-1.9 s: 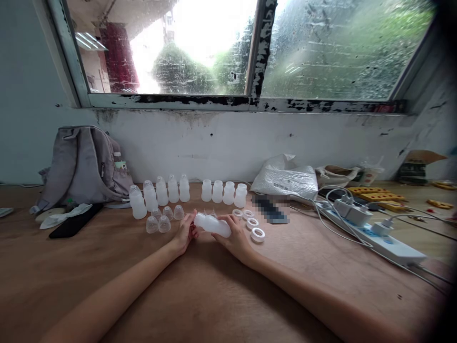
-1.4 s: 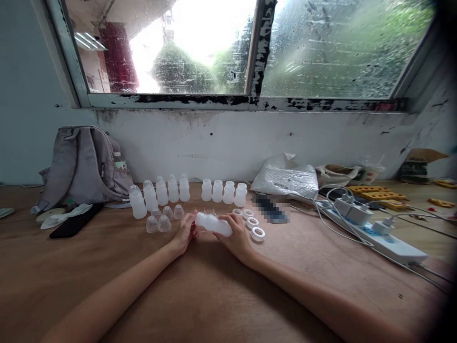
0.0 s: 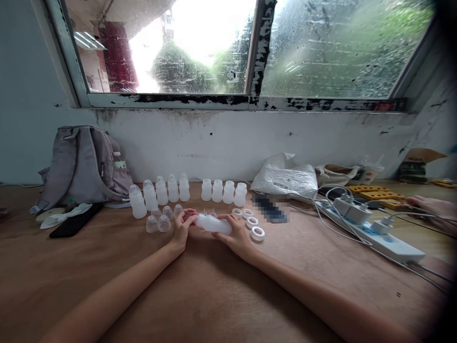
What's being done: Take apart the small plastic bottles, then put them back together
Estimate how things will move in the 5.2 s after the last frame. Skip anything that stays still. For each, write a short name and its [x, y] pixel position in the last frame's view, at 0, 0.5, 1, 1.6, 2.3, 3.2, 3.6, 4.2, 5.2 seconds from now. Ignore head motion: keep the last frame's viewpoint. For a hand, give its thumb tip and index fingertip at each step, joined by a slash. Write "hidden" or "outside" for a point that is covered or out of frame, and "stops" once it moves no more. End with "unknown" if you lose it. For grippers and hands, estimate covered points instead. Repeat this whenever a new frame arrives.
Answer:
frosted plastic baby bottle: [218, 226] [218, 226] [218, 225] [218, 224] [220, 230] [221, 236] [222, 234] [222, 231] [215, 246]
white collar with clear teat: [201, 220] [200, 220] [201, 219] [202, 219] [205, 220] [205, 226] [205, 226] [205, 220] [191, 244]
clear domed bottle cap: [164, 224] [164, 224] [164, 224] [164, 224] [164, 224] [164, 224] [164, 224] [164, 223] [180, 245]
left hand: [195, 215]/[195, 211] [197, 214]/[194, 212] [196, 214]/[194, 211] [198, 214]/[200, 215] [200, 215]/[205, 215] [205, 221]/[210, 225] [206, 223]/[211, 224] [167, 221]/[171, 213] [180, 246]/[176, 241]
right hand: [216, 233]/[216, 220] [215, 233]/[217, 220] [216, 232]/[217, 220] [216, 232]/[217, 220] [219, 225]/[220, 229] [219, 225]/[222, 233] unknown

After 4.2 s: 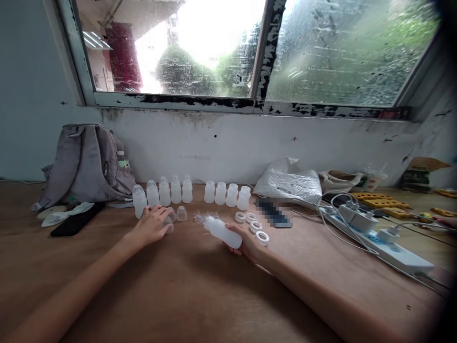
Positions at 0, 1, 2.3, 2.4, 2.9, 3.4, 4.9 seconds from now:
frosted plastic baby bottle: [228, 235] [223, 251] [203, 238] [198, 234] [195, 240] [196, 240] [198, 193]
white collar with clear teat: [210, 223] [197, 248] [195, 217] [196, 212] [194, 221] [196, 224] [198, 181]
clear domed bottle cap: [168, 225] [185, 248] [191, 210] [194, 206] [194, 217] [195, 217] [199, 177]
left hand: [171, 223]/[176, 215] [186, 250]/[181, 244] [195, 214]/[200, 207] [197, 208]/[199, 199] [196, 228]/[194, 206] [201, 248]/[199, 235] [195, 241]/[198, 236]
right hand: [228, 224]/[223, 229] [219, 243]/[219, 248] [211, 228]/[201, 235] [206, 227]/[198, 229] [202, 215]/[197, 205] [192, 219]/[194, 211] [198, 178]/[197, 175]

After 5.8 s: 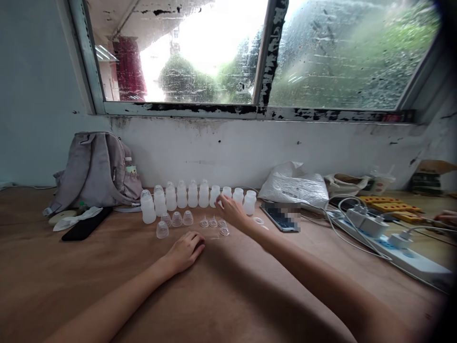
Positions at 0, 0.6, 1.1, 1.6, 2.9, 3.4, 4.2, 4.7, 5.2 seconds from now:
white screw ring: hidden hidden [234, 215] [222, 237] [222, 229] [225, 232] [224, 234] [210, 221] [206, 219]
clear silicone teat: [224, 231] [224, 231] [224, 231] [227, 239] [227, 232] [231, 232] [225, 232] [213, 221] [206, 219]
left hand: [203, 246]/[206, 243] [204, 246]/[207, 243] [205, 246]/[208, 244] [216, 236]/[217, 235] [221, 233]/[220, 233] [222, 232]/[221, 229] [221, 229]/[221, 229] [205, 214]/[208, 222] [202, 213]/[205, 221]
right hand: [217, 203]/[216, 202] [233, 226]/[230, 225] [235, 222]/[235, 217] [220, 245]/[219, 228] [224, 233]/[224, 229] [224, 232]/[224, 229] [220, 231]/[221, 232] [219, 199]/[217, 188] [224, 194]/[223, 192]

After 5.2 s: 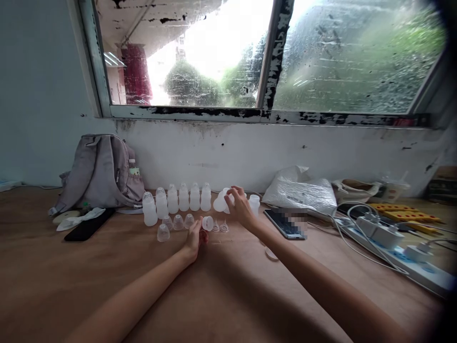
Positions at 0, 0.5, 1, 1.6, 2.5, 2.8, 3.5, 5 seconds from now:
frosted plastic baby bottle: [222, 200] [231, 244] [232, 235] [235, 237] [235, 236] [235, 237] [234, 237] [242, 267]
white screw ring: [207, 223] [209, 224] [210, 224] [215, 228] [217, 228] [216, 229] [216, 230] [221, 246]
clear silicone teat: [207, 224] [209, 225] [204, 224] [209, 226] [211, 226] [210, 228] [210, 229] [212, 238]
left hand: [203, 217]/[206, 225] [204, 218]/[207, 227] [205, 219]/[207, 225] [211, 222]/[210, 227] [211, 224]/[208, 218] [211, 223]/[207, 219] [213, 226]/[210, 219] [230, 236]/[228, 238]
right hand: [226, 197]/[225, 195] [231, 242]/[233, 223] [230, 239]/[231, 229] [229, 243]/[229, 229] [229, 243]/[230, 230] [229, 242]/[230, 229] [229, 243]/[230, 230] [235, 250]/[224, 263]

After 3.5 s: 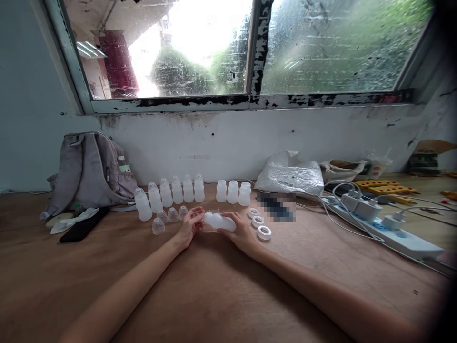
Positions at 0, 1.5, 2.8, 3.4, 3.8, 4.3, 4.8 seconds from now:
frosted plastic baby bottle: [224, 223] [227, 249] [224, 224] [222, 228] [220, 233] [220, 234] [222, 236]
white screw ring: [208, 218] [209, 233] [220, 207] [212, 213] [207, 217] [207, 219] [205, 220]
clear silicone teat: [202, 218] [200, 226] [219, 201] [207, 205] [202, 210] [202, 212] [199, 215]
clear domed bottle cap: [184, 212] [184, 212] [185, 213] [194, 198] [199, 207] [199, 211] [198, 215]
left hand: [204, 215]/[202, 209] [217, 222]/[215, 224] [192, 210]/[193, 204] [190, 199]/[192, 192] [194, 204]/[200, 196] [198, 210]/[203, 201] [199, 219]/[203, 210]
right hand: [220, 230]/[221, 217] [223, 235]/[214, 247] [224, 219]/[219, 226] [222, 224]/[217, 223] [219, 230]/[214, 226] [218, 233]/[214, 227] [219, 235]/[213, 227]

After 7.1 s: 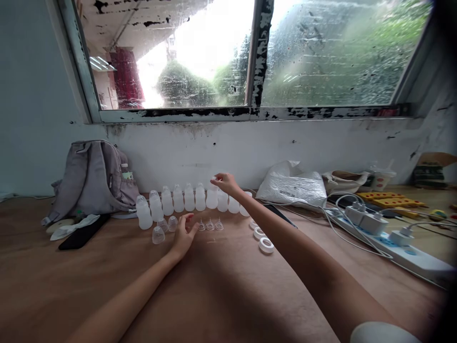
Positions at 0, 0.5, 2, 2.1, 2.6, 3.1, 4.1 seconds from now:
clear silicone teat: [202, 226] [202, 226] [203, 228] [222, 241] [223, 249] stops
white screw ring: [266, 245] hidden [266, 247] [265, 246] [246, 239] [222, 241] [223, 248]
left hand: [198, 222]/[193, 215] [194, 227]/[195, 221] [210, 243]/[216, 228] [217, 254]/[228, 243] [220, 259]/[230, 253] [216, 251]/[214, 255] [217, 247]/[218, 248]
right hand: [211, 180]/[213, 181] [210, 185]/[210, 181] [262, 240]/[264, 237] [266, 246]/[267, 243] [253, 243]/[250, 242] [232, 248]/[226, 246] [229, 255]/[224, 242]

